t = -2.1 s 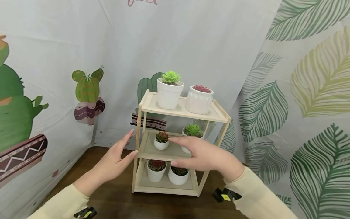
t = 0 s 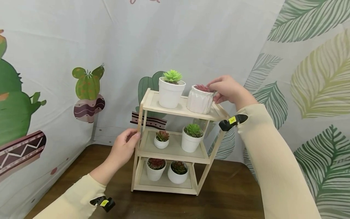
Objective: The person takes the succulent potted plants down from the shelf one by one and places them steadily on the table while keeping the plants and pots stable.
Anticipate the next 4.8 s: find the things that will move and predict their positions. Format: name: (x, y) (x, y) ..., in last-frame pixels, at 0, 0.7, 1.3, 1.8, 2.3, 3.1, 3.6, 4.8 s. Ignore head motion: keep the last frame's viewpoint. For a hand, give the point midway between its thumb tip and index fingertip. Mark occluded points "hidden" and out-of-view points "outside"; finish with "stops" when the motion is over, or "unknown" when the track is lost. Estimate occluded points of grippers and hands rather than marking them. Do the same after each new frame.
ribbed white pot with red succulent: (200, 100) (200, 100) (200, 100) (200, 100) (203, 99) (229, 98) (247, 110) (237, 159)
right hand: (204, 88) (203, 89) (203, 89) (203, 89) (207, 88) (234, 86) (251, 98) (240, 149)

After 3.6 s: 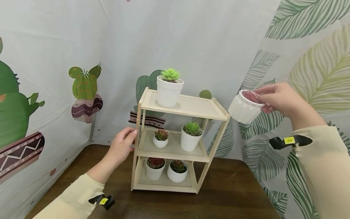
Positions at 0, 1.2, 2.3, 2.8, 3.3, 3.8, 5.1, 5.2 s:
ribbed white pot with red succulent: (246, 108) (236, 157) (227, 192) (226, 198) (228, 200) (228, 201) (228, 197) (228, 197)
right hand: (250, 96) (239, 147) (230, 184) (229, 189) (231, 191) (231, 191) (220, 144) (219, 142)

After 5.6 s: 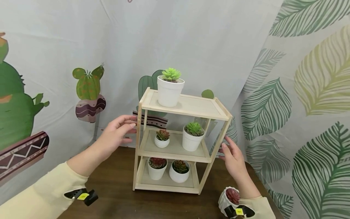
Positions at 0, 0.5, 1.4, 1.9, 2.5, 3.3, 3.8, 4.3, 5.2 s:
left hand: (133, 120) (131, 97) (149, 69) (158, 71) (159, 74) (159, 78) stops

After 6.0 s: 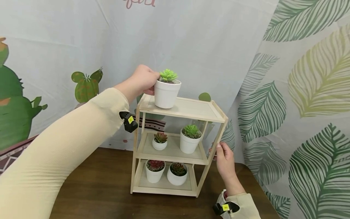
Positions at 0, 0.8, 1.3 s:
white pot with lime-green succulent: (167, 92) (153, 85) (138, 85)
left hand: (156, 78) (142, 72) (128, 71)

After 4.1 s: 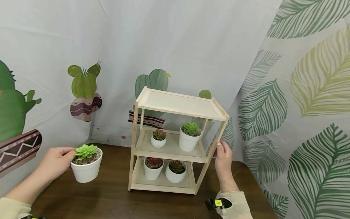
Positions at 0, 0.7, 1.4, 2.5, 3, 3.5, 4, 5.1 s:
white pot with lime-green succulent: (86, 164) (87, 181) (88, 186) (86, 189) (87, 188) (81, 183) stops
left hand: (75, 151) (76, 166) (75, 173) (72, 176) (72, 176) (73, 175) (76, 166) (111, 144)

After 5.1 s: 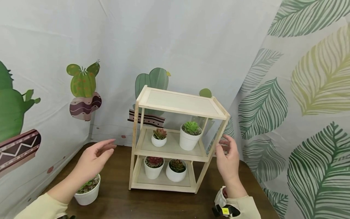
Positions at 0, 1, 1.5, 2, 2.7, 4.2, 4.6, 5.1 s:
left hand: (112, 143) (131, 133) (132, 129) (132, 129) (133, 131) stops
right hand: (216, 139) (194, 124) (191, 124) (191, 125) stops

